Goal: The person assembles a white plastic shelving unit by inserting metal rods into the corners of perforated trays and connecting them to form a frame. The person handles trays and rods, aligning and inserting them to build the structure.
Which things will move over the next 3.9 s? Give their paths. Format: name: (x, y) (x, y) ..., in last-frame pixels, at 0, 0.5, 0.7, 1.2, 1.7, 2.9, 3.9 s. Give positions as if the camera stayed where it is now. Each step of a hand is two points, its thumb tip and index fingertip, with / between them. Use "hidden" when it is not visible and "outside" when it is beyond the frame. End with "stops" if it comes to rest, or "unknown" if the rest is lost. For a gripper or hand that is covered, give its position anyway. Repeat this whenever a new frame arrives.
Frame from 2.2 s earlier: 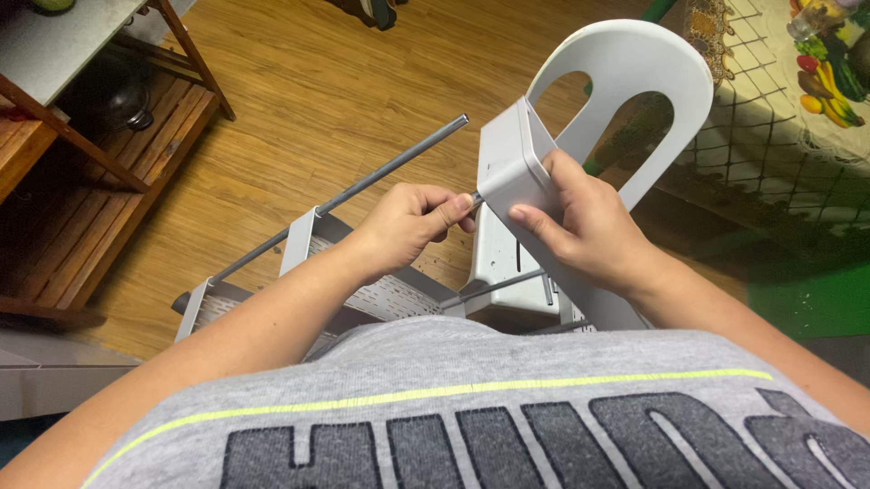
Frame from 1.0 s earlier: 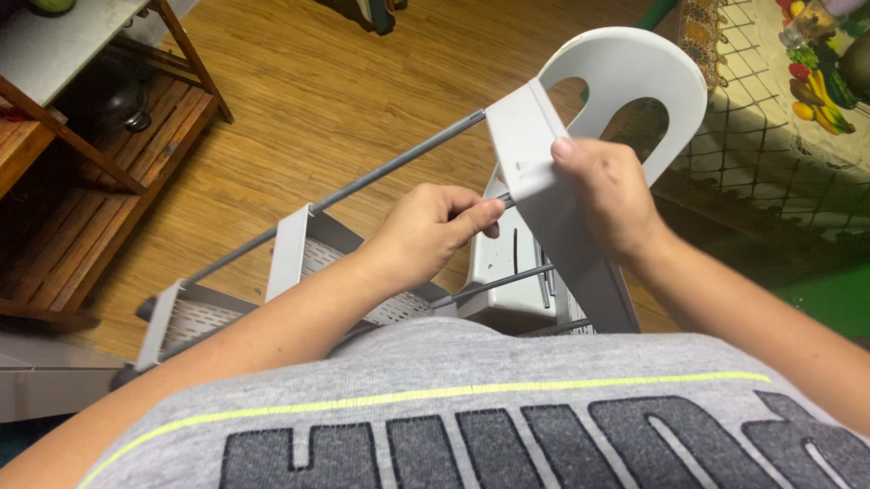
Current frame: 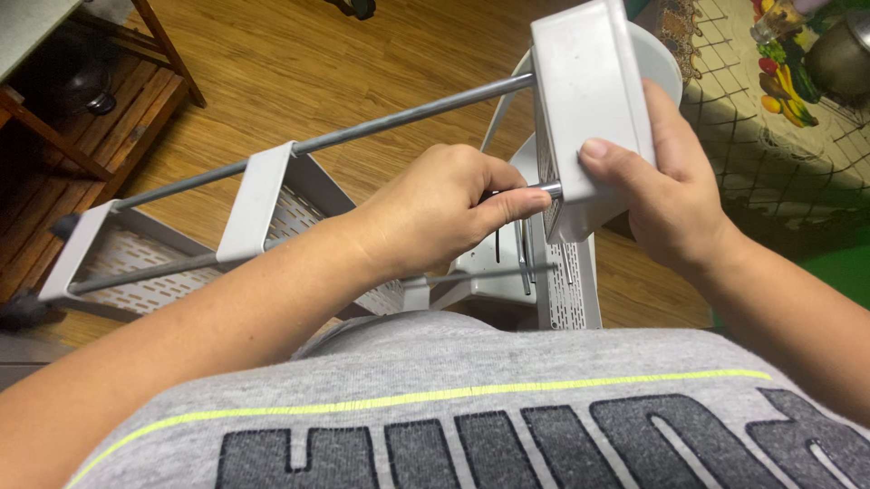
white perforated plastic tray: (587, 122) (604, 150) (606, 181) (610, 182) (612, 179) (542, 119) (601, 147)
wheeled shelf frame with metal rods and two trays: (292, 224) (302, 242) (303, 255) (290, 255) (290, 250) (369, 249) (271, 253)
left hand: (547, 203)/(529, 213) (558, 213)/(534, 225) (566, 216)/(542, 236) (590, 182)/(552, 211) (598, 176)/(556, 208) (495, 228)/(497, 259) (550, 175)/(501, 240)
right hand: (598, 150)/(589, 93) (591, 153)/(587, 122) (599, 153)/(585, 129) (620, 112)/(598, 103) (629, 107)/(600, 91) (534, 140)/(527, 101) (626, 74)/(603, 58)

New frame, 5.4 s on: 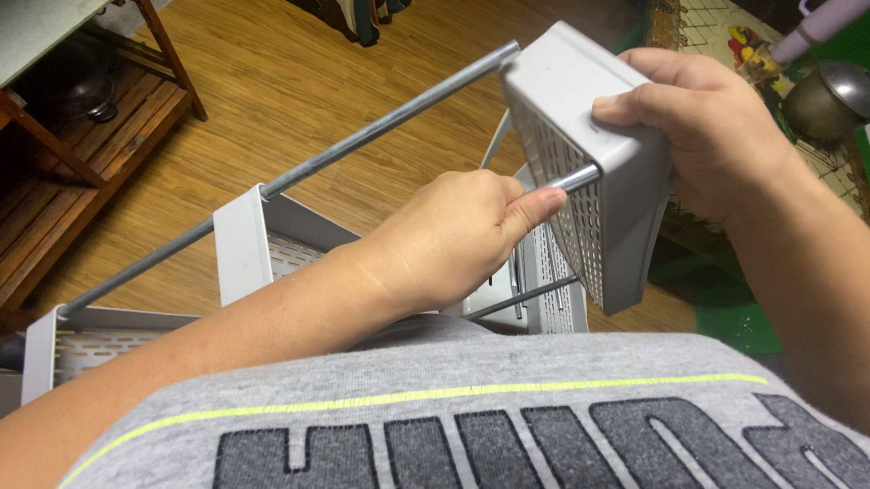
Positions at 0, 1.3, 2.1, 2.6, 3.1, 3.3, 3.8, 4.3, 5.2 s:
white perforated plastic tray: (591, 163) (583, 160) (535, 215) (530, 215) (536, 227) (533, 227) (538, 237) (540, 241) (564, 147)
wheeled shelf frame with metal rods and two trays: (288, 258) (307, 261) (311, 253) (418, 274) (402, 270) (397, 276) (396, 272) (399, 262) (353, 245)
left hand: (565, 194)/(507, 253) (567, 219)/(507, 257) (488, 249)/(456, 266) (458, 244)/(427, 239) (486, 131)/(505, 120) (482, 136)/(497, 132) (482, 144)/(495, 134) (486, 150)/(498, 130) (523, 228)/(491, 228)
right hand: (608, 105)/(583, 88) (587, 139)/(568, 95) (506, 156)/(500, 134) (501, 189)/(493, 150) (523, 203)/(510, 156) (531, 197)/(516, 166) (498, 165)/(499, 131) (512, 172)/(517, 140) (521, 178)/(526, 162)

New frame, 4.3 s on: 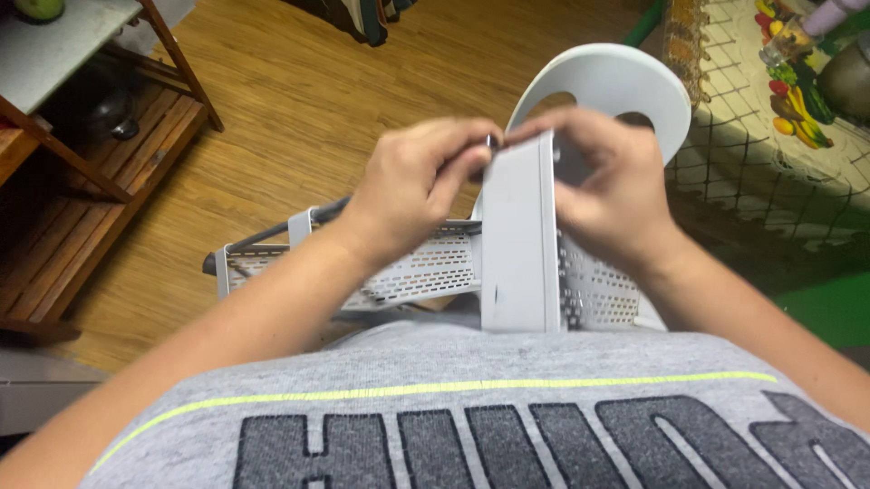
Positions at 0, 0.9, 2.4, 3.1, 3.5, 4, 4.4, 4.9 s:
white perforated plastic tray: (544, 244) (562, 148) (591, 229) (581, 309) (651, 299) (671, 258) (526, 248) (523, 227)
wheeled shelf frame with metal rods and two trays: (401, 272) (353, 257) (339, 278) (323, 296) (319, 311) (313, 296) (331, 288) (353, 285)
left hand: (484, 154)/(496, 133) (524, 232)/(493, 233) (551, 307)/(521, 295) (548, 354)/(503, 339) (526, 361)/(509, 344) (454, 253)/(432, 253) (517, 319)/(482, 249) (509, 273)/(484, 245)
right hand: (511, 176)/(515, 142) (519, 183)/(525, 165) (565, 269)/(574, 261) (597, 372)/(512, 285) (690, 346)/(611, 280) (676, 295)/(610, 232) (522, 309)/(461, 217) (536, 172)/(584, 97)

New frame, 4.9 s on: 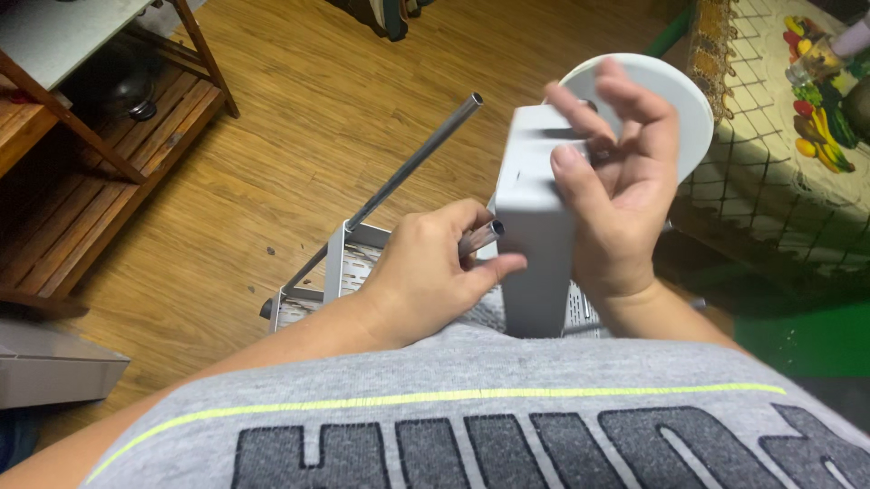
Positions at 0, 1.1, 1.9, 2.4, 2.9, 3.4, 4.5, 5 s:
white perforated plastic tray: (537, 217) (529, 184) (477, 135) (571, 168) (604, 103) (635, 88) (603, 108) (615, 122)
wheeled shelf frame with metal rods and two trays: (364, 269) (332, 288) (397, 273) (380, 280) (355, 276) (364, 282) (363, 285) (369, 282)
left hand: (520, 263)/(496, 236) (475, 242)/(461, 258) (373, 87)/(366, 56) (440, 75)/(448, 64) (457, 50)/(464, 41) (467, 51)/(473, 43) (484, 64)/(486, 58) (502, 73)/(503, 66)
right hand: (553, 162)/(605, 87) (568, 129)/(557, 106) (459, 198)/(459, 196) (625, 134)/(595, 119) (674, 89)/(651, 64) (638, 94)/(648, 89) (630, 119)/(623, 106) (634, 134)/(632, 116)

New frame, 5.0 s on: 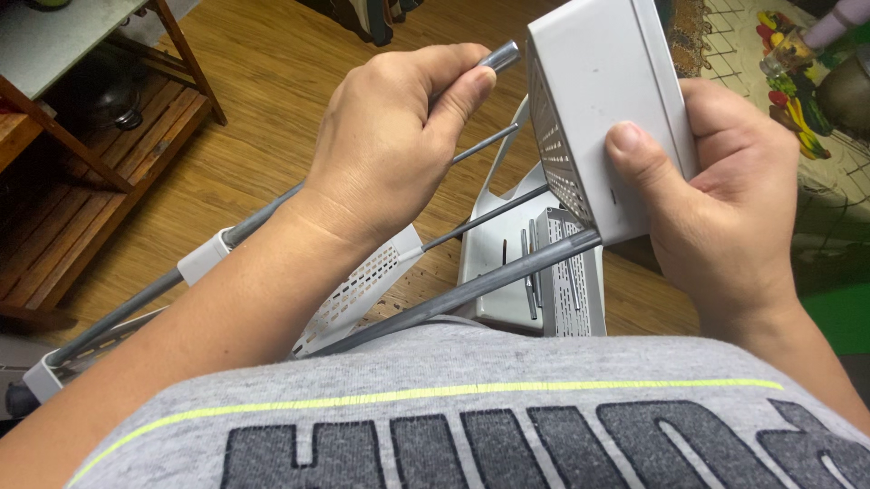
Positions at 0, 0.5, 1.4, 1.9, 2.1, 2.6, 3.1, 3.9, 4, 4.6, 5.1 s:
white perforated plastic tray: (601, 120) (606, 114) (588, 148) (609, 170) (617, 191) (589, 230) (566, 137) (572, 123) (585, 140) (563, 193) (552, 195)
wheeled shelf frame with metal rods and two trays: (360, 285) (364, 282) (356, 282) (334, 265) (322, 267) (314, 283) (321, 258) (321, 200) (308, 192) (283, 234) (281, 230)
left hand: (488, 73)/(489, 66) (490, 74)/(495, 64) (488, 97)/(481, 136) (450, 123)/(412, 162) (469, 129)/(430, 160) (477, 166)/(433, 195) (442, 88)/(401, 135) (484, 196)/(452, 205) (485, 195)/(446, 199) (471, 272)/(432, 276) (477, 264)/(436, 276)
right hand: (620, 131)/(618, 114) (613, 136)/(617, 118) (575, 104)/(555, 84) (616, 65)/(584, 82) (621, 84)/(584, 101) (580, 133)/(562, 153) (589, 73)/(545, 99) (569, 109)/(549, 114) (578, 135)/(562, 148) (567, 214)/(542, 241) (530, 190)/(515, 226)

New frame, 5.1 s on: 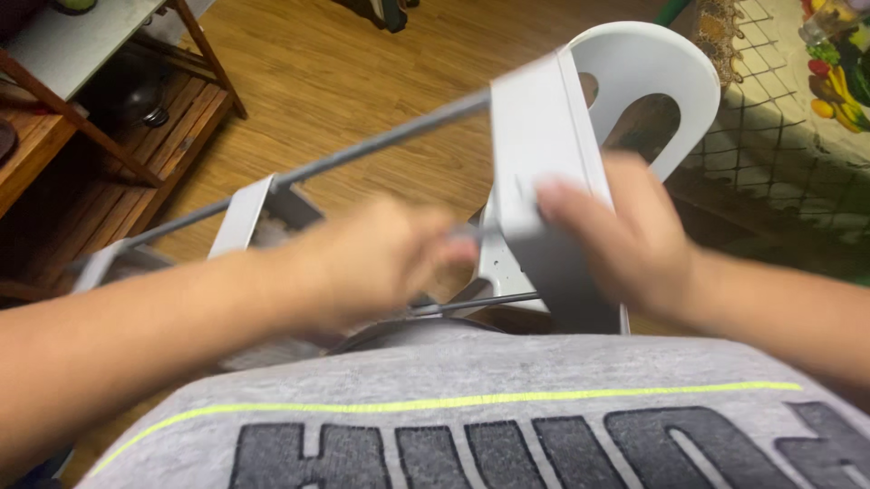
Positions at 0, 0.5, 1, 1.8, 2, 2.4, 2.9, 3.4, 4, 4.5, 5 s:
white perforated plastic tray: (551, 183) (436, 170) (369, 143) (273, 159) (250, 143) (216, 130) (192, 119) (185, 129) (192, 201) (260, 151) (281, 201)
wheeled shelf frame with metal rods and two trays: (279, 231) (373, 267) (387, 270) (368, 275) (376, 272) (357, 268) (362, 275) (361, 277) (394, 288) (488, 251) (518, 258)
left hand: (476, 258)/(437, 271) (206, 138)/(249, 178) (150, 177)/(197, 212) (411, 196)/(368, 174) (433, 182)/(377, 166) (389, 110)/(347, 134) (361, 60)/(316, 99) (346, 77)/(310, 114) (275, 81)/(294, 120) (297, 114)/(301, 141) (313, 143)/(316, 176)
right hand: (526, 180)/(515, 218) (754, 99)/(747, 106) (545, 217)/(532, 208) (419, 233)/(411, 223) (399, 222)/(393, 208) (385, 194)/(375, 193) (386, 175)/(373, 178) (360, 176)/(347, 178) (328, 219)/(349, 226) (329, 278)/(361, 270) (349, 293)/(375, 284)

